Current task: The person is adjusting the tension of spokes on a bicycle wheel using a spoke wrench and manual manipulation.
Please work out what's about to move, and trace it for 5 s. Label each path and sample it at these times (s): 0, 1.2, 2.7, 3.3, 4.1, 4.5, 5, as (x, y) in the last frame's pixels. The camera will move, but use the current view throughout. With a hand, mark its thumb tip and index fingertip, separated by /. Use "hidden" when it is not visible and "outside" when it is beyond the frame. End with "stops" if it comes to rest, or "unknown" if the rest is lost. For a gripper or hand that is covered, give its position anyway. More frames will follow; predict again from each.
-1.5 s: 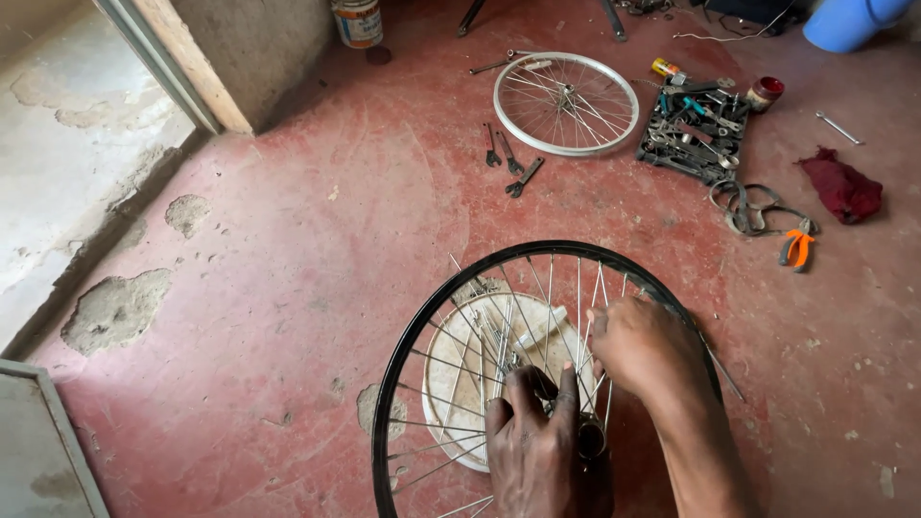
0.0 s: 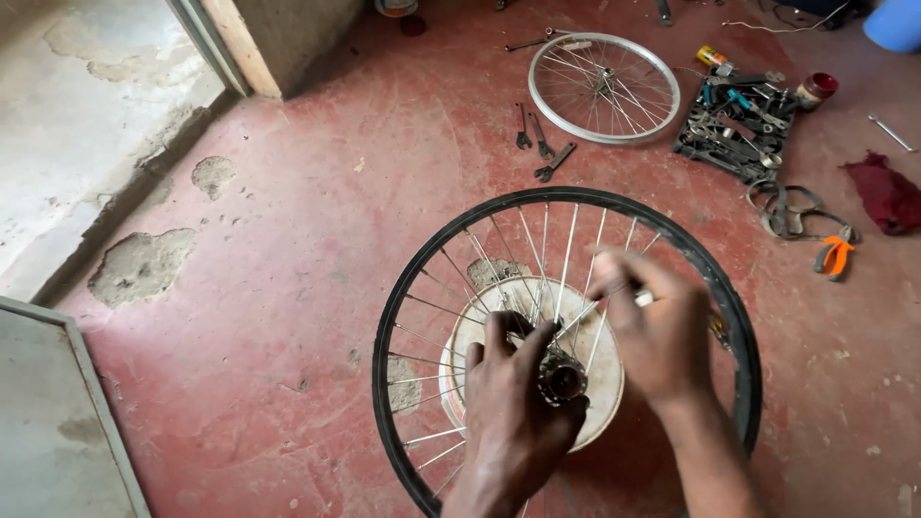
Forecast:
black-rimmed bicycle wheel: (558, 374) (548, 372) (542, 345) (565, 348) (525, 331) (506, 328) (471, 325)
thin metal spoke: hidden hidden hidden hidden (547, 335) (659, 289) (582, 335)
small metal spoke wrench: (643, 299) (613, 357) hidden hidden hidden (752, 273) (727, 358)
left hand: (563, 400)/(553, 324) (563, 411)/(543, 295) (576, 379)/(549, 290) (564, 358)/(563, 347) (523, 315)/(533, 304) (518, 317)/(512, 309) (483, 309)/(462, 283)
right hand: (605, 266)/(594, 249) (618, 314)/(612, 303) (586, 301)/(567, 307) (577, 300)/(557, 290) (524, 333)/(531, 329) (673, 273)/(677, 246) (744, 331)/(756, 323)

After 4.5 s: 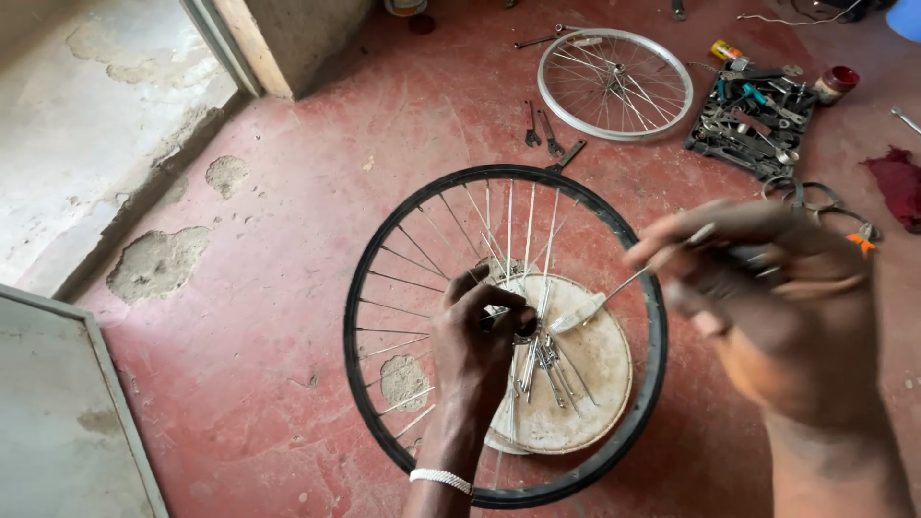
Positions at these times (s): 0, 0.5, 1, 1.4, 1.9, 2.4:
black-rimmed bicycle wheel: (515, 325) (479, 322) (483, 328) (486, 323) (511, 308) (538, 296)
thin metal spoke: (640, 273) (588, 331) (579, 341) (566, 336) (566, 336) hidden
small metal spoke wrench: (763, 268) (746, 360) (630, 376) (633, 349) (638, 296) (591, 325)
left hand: (528, 314)/(521, 306) (492, 305)/(471, 280) (478, 305)/(474, 268) (456, 297)/(463, 257) (472, 297)/(476, 249) (485, 287)/(465, 236)
right hand: (681, 267)/(685, 239) (765, 331)/(777, 323) (607, 342)/(609, 341) (684, 307)/(652, 307) (594, 260)/(584, 294) (542, 318)/(544, 291)

